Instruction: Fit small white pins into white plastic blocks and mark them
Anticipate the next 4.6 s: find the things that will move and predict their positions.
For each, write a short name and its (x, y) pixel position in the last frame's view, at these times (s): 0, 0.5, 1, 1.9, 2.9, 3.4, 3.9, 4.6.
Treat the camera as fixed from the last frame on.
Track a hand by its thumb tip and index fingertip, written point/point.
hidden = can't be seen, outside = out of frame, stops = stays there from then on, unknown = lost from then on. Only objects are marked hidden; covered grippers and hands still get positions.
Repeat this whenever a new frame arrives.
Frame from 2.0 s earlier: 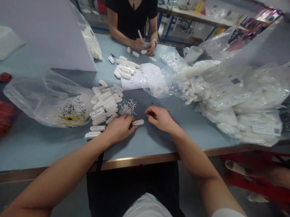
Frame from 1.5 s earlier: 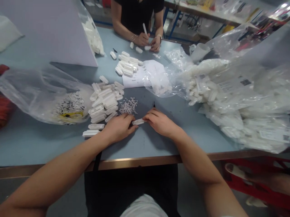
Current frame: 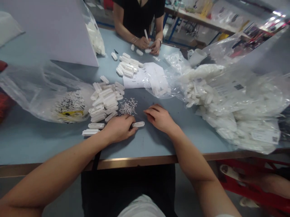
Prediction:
right hand: (148, 114)/(143, 114) (141, 112)/(140, 114) (148, 118)/(146, 119) (147, 121)/(145, 123) (146, 125)/(143, 125) (139, 113)/(137, 113) (143, 116)/(141, 116) (139, 124)/(139, 126)

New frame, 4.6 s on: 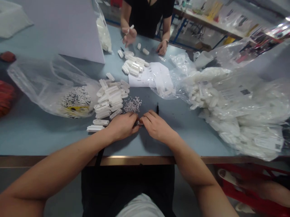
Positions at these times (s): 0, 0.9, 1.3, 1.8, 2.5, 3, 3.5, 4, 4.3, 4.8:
right hand: (143, 123)/(142, 125) (143, 124)/(141, 126) (146, 125)/(141, 124) (145, 114)/(141, 114) (151, 115)/(146, 112) (147, 120)/(143, 122) (145, 120)/(143, 122) (144, 121)/(144, 123) (144, 121)/(144, 123) (143, 124)/(143, 125)

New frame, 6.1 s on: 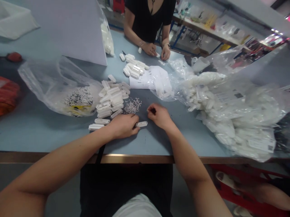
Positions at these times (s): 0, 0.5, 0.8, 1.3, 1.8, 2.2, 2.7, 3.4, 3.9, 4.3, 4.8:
black pen-like tool: (156, 108) (156, 108) (156, 108) (156, 108) (156, 108) (156, 108) (156, 108) (156, 108) (156, 108) (159, 109) (169, 103)
right hand: (149, 113)/(148, 112) (151, 114)/(146, 112) (147, 117)/(144, 117) (143, 123)/(140, 123) (142, 124)/(141, 125) (142, 125)/(141, 126) (143, 125)/(141, 126) (144, 125)/(142, 125) (145, 128)/(140, 125) (155, 111)/(156, 108) (169, 105)/(163, 100)

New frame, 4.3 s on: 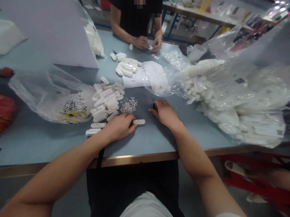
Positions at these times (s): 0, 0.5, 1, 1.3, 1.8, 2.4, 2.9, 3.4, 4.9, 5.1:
black pen-like tool: (155, 107) (163, 100) (151, 112) (148, 113) (147, 113) (145, 115) (146, 113) (143, 116) (146, 114) (146, 114)
right hand: (152, 108)/(153, 105) (165, 101)/(158, 96) (143, 113)/(142, 115) (142, 114)/(142, 115) (140, 115)/(141, 116) (140, 118)/(139, 118) (140, 116)/(140, 117) (138, 118)/(138, 120) (140, 116)/(141, 118) (140, 117)/(141, 118)

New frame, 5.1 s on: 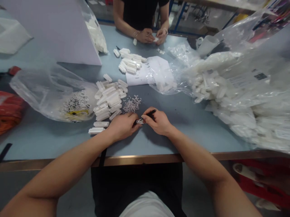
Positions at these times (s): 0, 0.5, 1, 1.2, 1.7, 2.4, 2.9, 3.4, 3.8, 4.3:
black pen-like tool: (149, 114) (147, 115) (148, 113) (148, 114) (143, 119) (148, 115) (152, 113) (150, 114) (146, 118) (151, 113)
right hand: (143, 116)/(144, 117) (141, 117)/(142, 118) (142, 115)/(144, 116) (142, 116)/(143, 117) (139, 120)/(139, 122) (143, 117)/(143, 118) (145, 114)/(147, 116) (144, 115)/(146, 116) (142, 119)/(143, 121) (145, 115)/(147, 116)

